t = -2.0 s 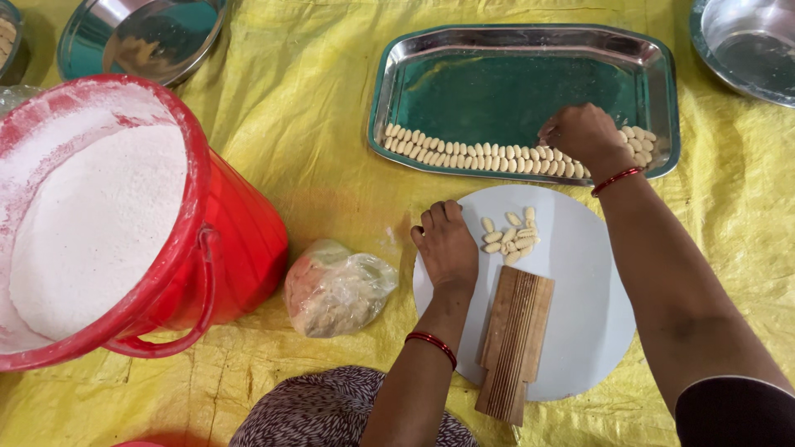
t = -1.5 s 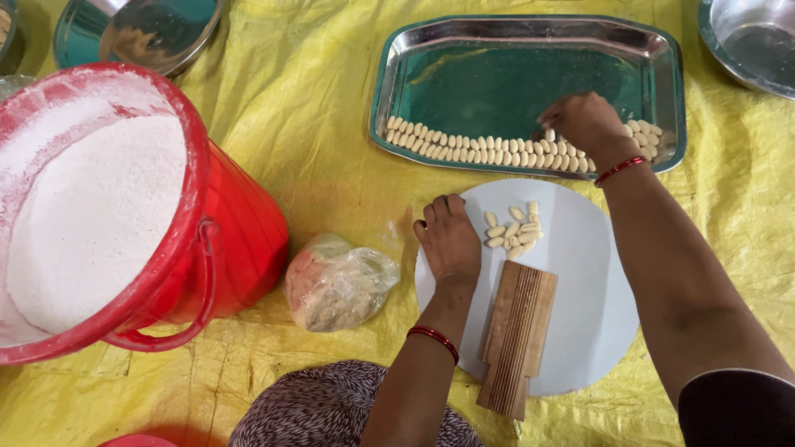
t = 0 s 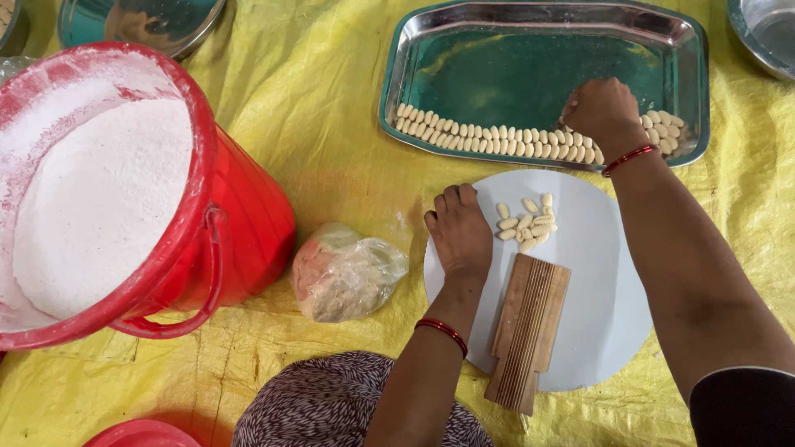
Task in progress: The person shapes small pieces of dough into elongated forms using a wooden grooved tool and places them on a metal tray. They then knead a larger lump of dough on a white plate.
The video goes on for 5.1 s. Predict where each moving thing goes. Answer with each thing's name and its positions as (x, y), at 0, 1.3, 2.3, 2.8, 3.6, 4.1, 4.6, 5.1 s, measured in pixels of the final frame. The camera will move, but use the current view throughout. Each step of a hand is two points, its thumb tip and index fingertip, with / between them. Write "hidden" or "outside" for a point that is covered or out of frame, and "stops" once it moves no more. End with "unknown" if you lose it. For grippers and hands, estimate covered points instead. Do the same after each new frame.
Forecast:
oval dough piece: (530, 205) (530, 205) (530, 205) (525, 199) (547, 125) stops
right hand: (571, 113)/(571, 113) (586, 133)/(588, 122) (566, 118)/(559, 121) (530, 202)/(524, 190) (548, 114)/(547, 116) (549, 123)/(545, 123) (536, 143)/(527, 141) (509, 215)/(496, 210)

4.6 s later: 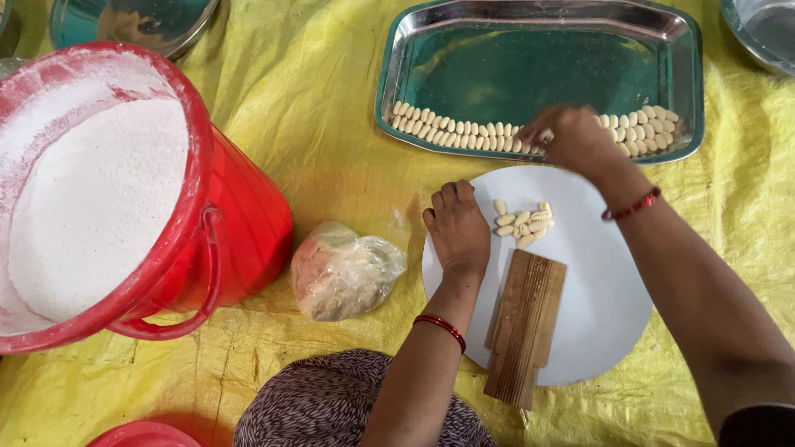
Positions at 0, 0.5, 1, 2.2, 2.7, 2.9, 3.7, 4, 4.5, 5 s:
oval dough piece: (501, 206) (500, 208) (533, 109) hidden (537, 117) stops
oval dough piece: (545, 207) (545, 207) (545, 207) (545, 207) (565, 212) (562, 199) (531, 117) stops
right hand: (532, 140)/(523, 139) (506, 212)/(494, 207) (530, 115)/(532, 106) (534, 126)/(531, 120) (562, 219)/(559, 202) (566, 210)/(557, 193) (538, 107)/(522, 110) (529, 115)/(520, 112) (536, 114)/(522, 117) (539, 113)/(524, 118)

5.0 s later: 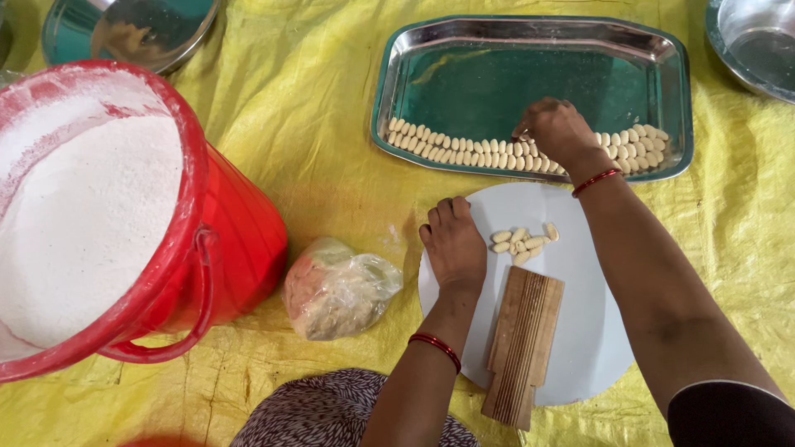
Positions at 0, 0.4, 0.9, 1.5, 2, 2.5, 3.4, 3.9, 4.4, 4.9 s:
oval dough piece: (551, 231) (551, 231) (557, 216) (519, 127) (517, 138) (545, 128) stops
left hand: (463, 222)/(462, 212) (464, 222)/(465, 210) (464, 220)/(465, 210) (464, 223)/(466, 213) (464, 225)/(464, 210) (464, 223)/(467, 206) outside/(410, 415) outside outside (529, 395)/(568, 315)
right hand: (533, 132)/(519, 137) (541, 162)/(535, 163) (558, 216)/(551, 201) (519, 127)/(520, 120) (516, 141)/(512, 136) (574, 264)/(567, 250) outside outside outside outside

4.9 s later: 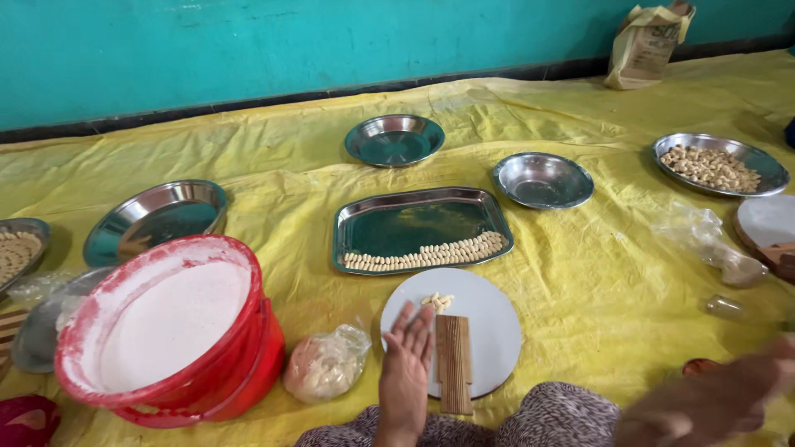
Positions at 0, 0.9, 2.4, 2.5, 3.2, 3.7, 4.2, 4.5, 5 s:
oval dough piece: hidden (430, 283) (420, 245) (420, 245) (418, 242) (419, 242) (415, 239) stops
left hand: (393, 337)/(413, 311) (405, 273)/(397, 265) (405, 278)/(404, 269) stops
right hand: (572, 385)/(603, 331) (438, 299)/(431, 280) (421, 239)/(416, 240) (424, 240)/(418, 246) (417, 242)/(416, 237) (421, 243)/(420, 241) (422, 240)/(415, 244) (441, 267)/(438, 264) (456, 299)/(457, 289)

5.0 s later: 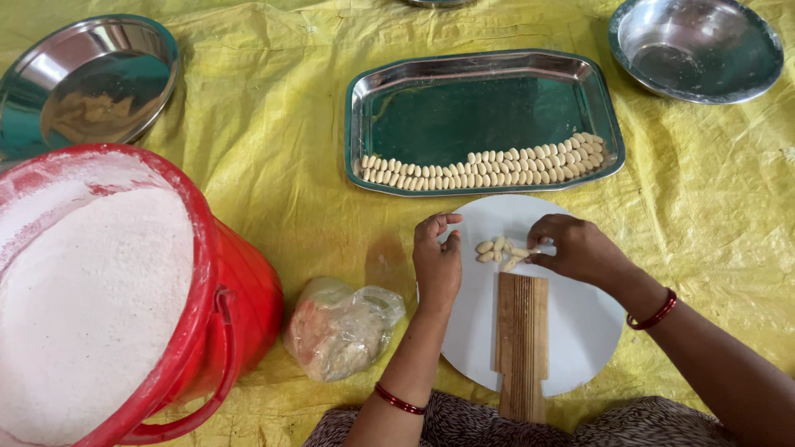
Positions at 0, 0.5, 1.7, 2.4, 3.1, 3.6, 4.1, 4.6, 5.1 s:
oval dough piece: (532, 252) (481, 156) (460, 156) stops
oval dough piece: hidden (491, 241) (491, 241) (491, 241) (491, 241) (491, 241) (493, 235) (460, 158) (456, 155)
right hand: (531, 260)/(534, 243) (482, 163)/(482, 151) (459, 144)/(455, 144) (460, 155)/(453, 152) (458, 155)/(453, 157) (485, 200)/(475, 197) (495, 245)/(495, 231) (461, 152)/(454, 151) (457, 163)/(451, 155)

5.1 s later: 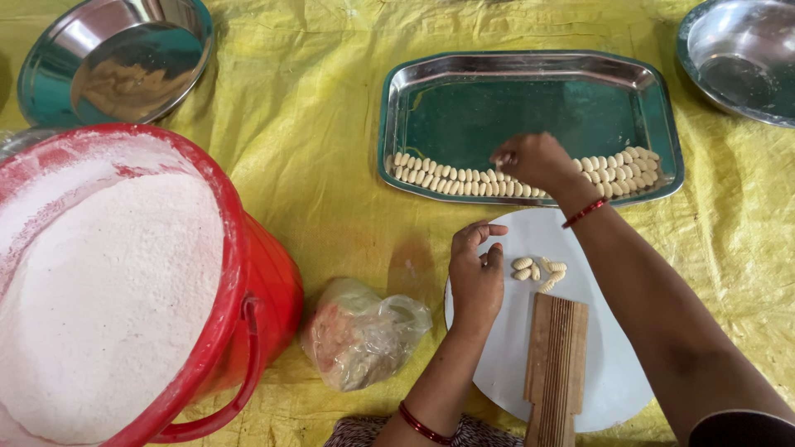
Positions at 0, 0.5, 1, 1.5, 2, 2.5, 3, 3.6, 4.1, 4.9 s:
oval dough piece: (556, 266) (556, 266) (556, 266) (556, 266) (568, 252) (492, 146) (490, 160) (491, 162) (491, 162) hidden
oval dough piece: (522, 263) (522, 263) (522, 263) (522, 263) (522, 263) (522, 263) (522, 263) (522, 263) (528, 260) (484, 163)
right hand: (500, 167)/(494, 159) (494, 152)/(491, 146) (502, 154)/(495, 154) (545, 230)/(538, 224) (571, 246)/(565, 241) (491, 157)/(482, 147) (497, 158)/(484, 159) (530, 249)/(521, 238) (533, 263)/(528, 251) (485, 152)/(476, 156)

